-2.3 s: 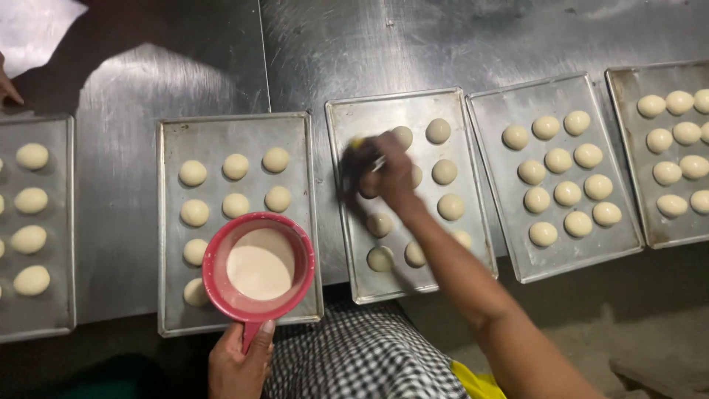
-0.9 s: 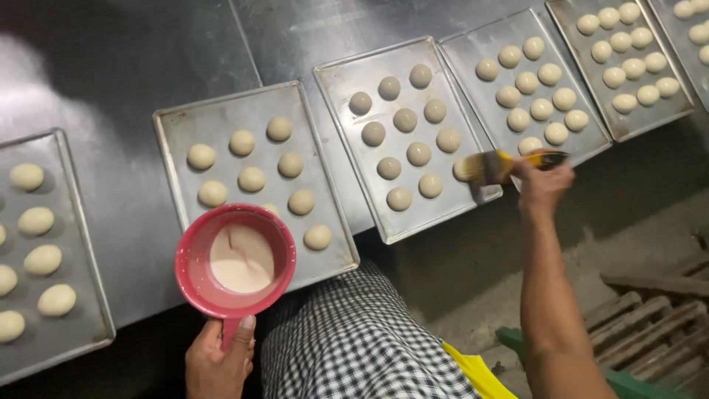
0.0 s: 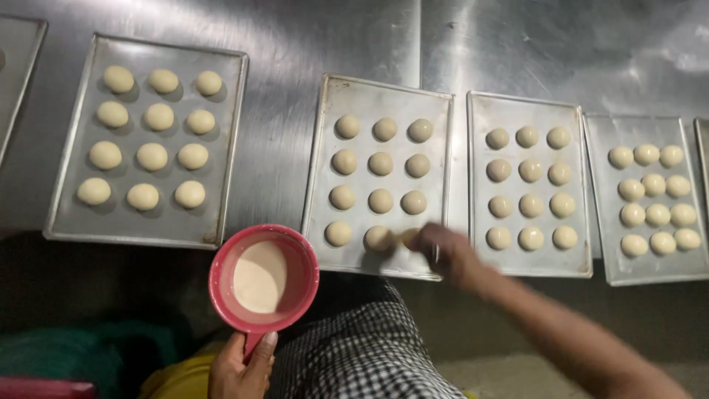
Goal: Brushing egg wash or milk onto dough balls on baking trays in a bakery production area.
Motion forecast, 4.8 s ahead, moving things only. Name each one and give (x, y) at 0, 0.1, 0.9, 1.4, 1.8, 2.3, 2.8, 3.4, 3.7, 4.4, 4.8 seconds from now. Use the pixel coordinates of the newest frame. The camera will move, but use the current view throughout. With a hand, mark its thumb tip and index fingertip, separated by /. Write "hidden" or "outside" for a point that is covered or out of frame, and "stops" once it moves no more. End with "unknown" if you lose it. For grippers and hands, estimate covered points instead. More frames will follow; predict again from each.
red plastic scoop with handle: (264, 277) (258, 274) (250, 266) (263, 216) (265, 185) (276, 200) (237, 172) (245, 193) (243, 205) (235, 209) (210, 194)
yellow and black pastry brush: (405, 238) (384, 285) (370, 81) (380, 185) (279, 164) (290, 181) (377, 160) (398, 228) (420, 81) (444, 105) (431, 120)
left hand: (273, 333)/(272, 325) (269, 330)/(271, 327) (276, 317)/(275, 316) (268, 265)/(263, 269) (243, 230)/(241, 224) (245, 234)/(236, 232) (221, 218)/(218, 227) (243, 243)/(243, 254) (245, 257)/(245, 262) (236, 265)/(237, 267) (197, 247)/(202, 247)
right hand: (427, 248)/(414, 245) (412, 276)/(397, 263) (375, 90)/(375, 80) (374, 194)/(382, 183) (272, 175)/(284, 163) (289, 188)/(293, 180) (377, 161)/(380, 157) (411, 229)/(406, 214) (424, 89)/(429, 79) (447, 92)/(452, 88) (432, 116)/(441, 115)

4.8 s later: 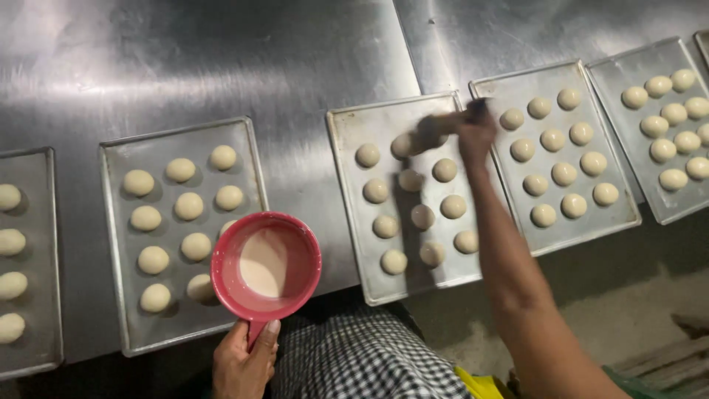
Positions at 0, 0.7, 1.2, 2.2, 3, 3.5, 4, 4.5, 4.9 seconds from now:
red plastic scoop with handle: (266, 266) (171, 270) (181, 271) (76, 321) (17, 307) (63, 288) (9, 333) (15, 362) (25, 365)
yellow and black pastry brush: (448, 123) (449, 199) (502, 250) (125, 318) outside (110, 250) (195, 145) (164, 333) (206, 161)
left hand: (273, 322)/(275, 318) (164, 332)/(168, 333) (177, 337)/(180, 336) (80, 381)/(88, 374) (19, 357)/(20, 324) (56, 342)/(60, 324) (26, 386)/(38, 398) outside outside
right hand: (447, 118)/(456, 116) (471, 210)/(464, 193) (507, 253)/(517, 253) (131, 324)/(130, 304) outside (112, 251)/(114, 231) (196, 131)/(197, 125) (178, 253)/(157, 249) (225, 159)/(215, 155)

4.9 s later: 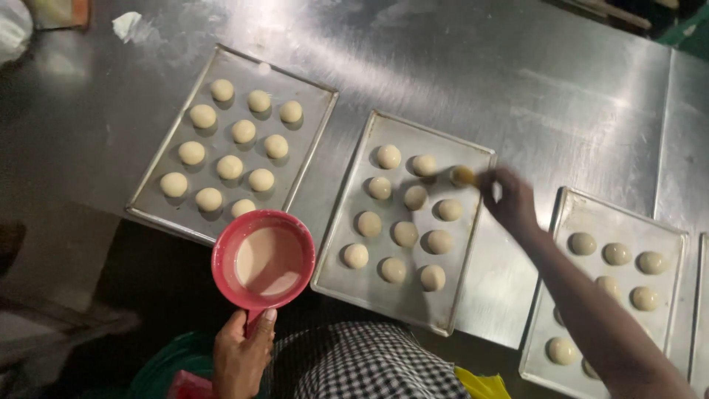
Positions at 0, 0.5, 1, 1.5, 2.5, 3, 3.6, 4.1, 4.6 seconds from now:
red plastic scoop with handle: (263, 259) (268, 228) (234, 174) (205, 140) (226, 146) (215, 158) (199, 158) (132, 162) (119, 159)
yellow and black pastry brush: (465, 177) (517, 160) (368, 156) (427, 158) (489, 264) (481, 312) (482, 304) (122, 146) (79, 137)
left hand: (271, 310)/(270, 321) (266, 281)/(266, 287) (218, 225)/(220, 231) (179, 181)/(182, 189) (194, 190)/(197, 193) (187, 202)/(189, 203) (160, 195)/(149, 204) (89, 192)/(105, 185) (79, 190)/(98, 186)
right hand: (483, 185)/(480, 179) (528, 165)/(530, 162) (377, 177)/(383, 154) (450, 168)/(453, 164) (494, 262)/(500, 268) (483, 312)/(491, 317) (485, 309)/(508, 321) (120, 153)/(126, 140) (84, 143)/(75, 127)

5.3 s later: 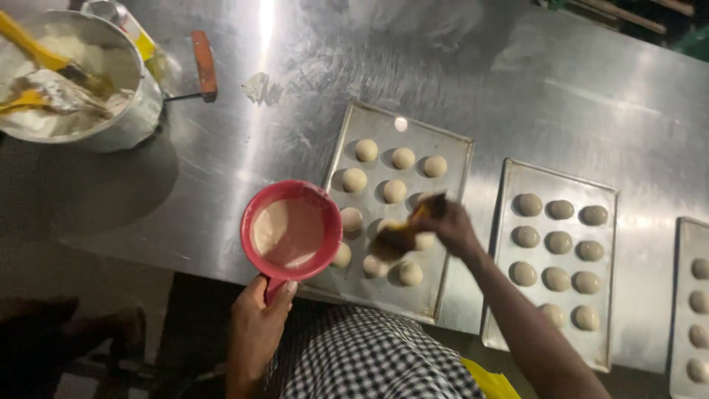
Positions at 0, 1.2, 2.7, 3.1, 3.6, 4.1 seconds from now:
red plastic scoop with handle: (291, 231) (265, 218) (253, 162) (237, 167) (239, 180) (260, 204)
yellow and black pastry brush: (405, 231) (431, 228) (430, 229) (488, 212) (450, 165) (342, 142)
left hand: (294, 281)/(286, 290) (266, 270)/(264, 280) (221, 208)/(214, 217) (215, 216)/(211, 223) (222, 232)/(217, 241) (247, 250)/(242, 262)
right hand: (416, 223)/(417, 211) (450, 258)/(440, 247) (388, 218)/(395, 218) (484, 207)/(488, 214) (458, 163)/(459, 171) (342, 149)/(359, 139)

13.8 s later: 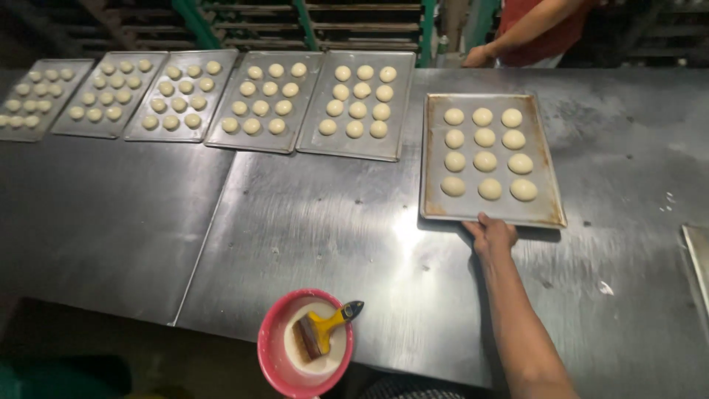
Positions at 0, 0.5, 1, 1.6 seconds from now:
rust-stained baking tray of dough balls: (486, 156) (466, 117) (466, 117) hidden
right hand: (481, 217)/(490, 207) (449, 195)/(449, 193) outside outside

